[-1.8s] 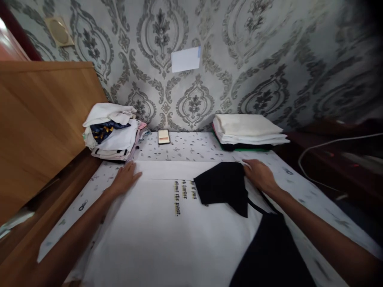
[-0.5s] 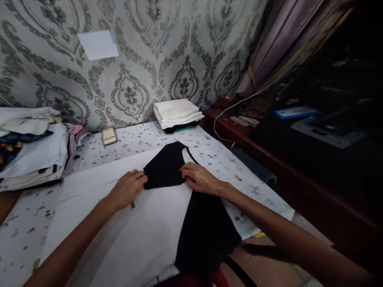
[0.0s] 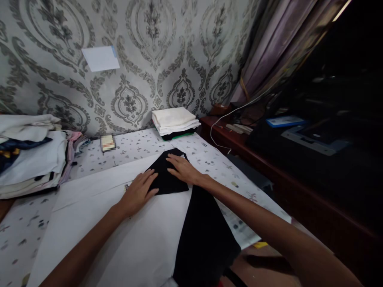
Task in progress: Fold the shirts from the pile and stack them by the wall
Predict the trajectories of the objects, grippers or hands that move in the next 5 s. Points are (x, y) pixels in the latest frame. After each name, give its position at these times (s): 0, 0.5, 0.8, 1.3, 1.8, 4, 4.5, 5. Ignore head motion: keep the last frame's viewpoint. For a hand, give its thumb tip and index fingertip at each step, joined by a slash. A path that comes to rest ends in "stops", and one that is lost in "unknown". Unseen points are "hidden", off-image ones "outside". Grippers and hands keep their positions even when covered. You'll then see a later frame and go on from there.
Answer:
white T-shirt with black sleeves: (147, 215) (148, 215) (148, 213) (148, 213) (148, 213) (143, 210) (132, 197) (131, 198)
left hand: (157, 188)/(158, 175) (157, 196)/(158, 181) (157, 196)/(158, 182) (157, 196)/(158, 182) (157, 196)/(158, 182) outside unknown
right hand: (168, 169)/(164, 161) (181, 149)/(179, 149) (179, 152)/(176, 151) (178, 150)/(176, 149) (179, 149)/(177, 147) unknown

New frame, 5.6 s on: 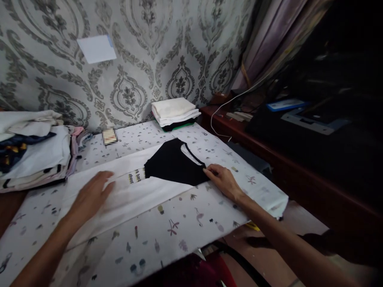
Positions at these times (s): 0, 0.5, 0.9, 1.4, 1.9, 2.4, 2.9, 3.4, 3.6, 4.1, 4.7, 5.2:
white T-shirt with black sleeves: (136, 183) (143, 185) (144, 182) (143, 182) (143, 182) (140, 182) (141, 182) (139, 182) (138, 182) (138, 179) (141, 180) (141, 180)
left hand: (112, 181)/(113, 177) (171, 154)/(166, 153) (172, 146)/(168, 147) (169, 147)/(165, 149) (168, 148)/(165, 150) (166, 155)/(163, 151) (158, 152)/(156, 150) (159, 163)/(160, 154) (160, 163)/(160, 154) (161, 167)/(159, 157) (105, 203)/(110, 192) (68, 207)/(68, 209)
right hand: (203, 168)/(207, 176) (207, 166)/(214, 177) (203, 173)/(207, 176) (208, 171)/(210, 174) (215, 170)/(212, 167) (183, 189)/(177, 174) (174, 168)/(171, 163) (162, 161)/(164, 150) (165, 151)/(167, 143) (178, 155)/(176, 146) (177, 169)/(173, 162) (131, 184)/(128, 185)

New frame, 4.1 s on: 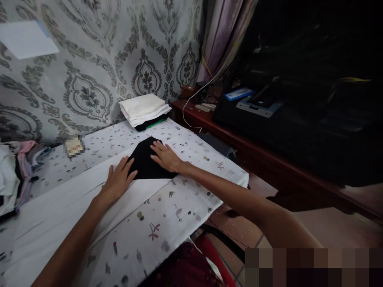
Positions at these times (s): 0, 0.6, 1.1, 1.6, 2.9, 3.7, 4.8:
white T-shirt with black sleeves: (114, 188) (112, 192) (108, 194) (108, 193) (107, 195) (108, 196) (104, 197)
left hand: (135, 171)/(133, 160) (73, 228)/(79, 213) (20, 249)/(21, 251) (31, 252)/(44, 230) (51, 235)/(56, 216) (32, 241)/(39, 233) (59, 271)/(54, 242)
right hand: (151, 155)/(150, 146) (152, 170)/(147, 163) (104, 198)/(101, 199) (98, 198)/(91, 196) (79, 225)/(72, 212) (118, 183)/(118, 186) (97, 207)/(97, 209)

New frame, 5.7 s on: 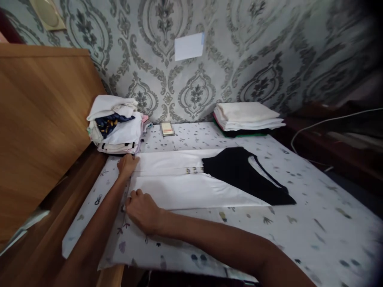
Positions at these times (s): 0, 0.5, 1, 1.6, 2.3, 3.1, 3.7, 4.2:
white T-shirt with black sleeves: (196, 177) (198, 177) (224, 180) (221, 178) (215, 180) (215, 180) (218, 178) (219, 181)
left hand: (138, 158)/(135, 161) (143, 152)/(140, 152) (197, 148)/(192, 148) (194, 150)/(195, 150) (192, 146)/(189, 149) (178, 153)/(178, 148) (204, 222)/(207, 199) (182, 237)/(190, 217)
right hand: (131, 207)/(130, 205) (150, 193)/(147, 191) (221, 202)/(214, 193) (209, 183)/(206, 183) (197, 151)/(197, 150) (194, 152)/(191, 146) (189, 157)/(183, 155) (185, 200)/(177, 190)

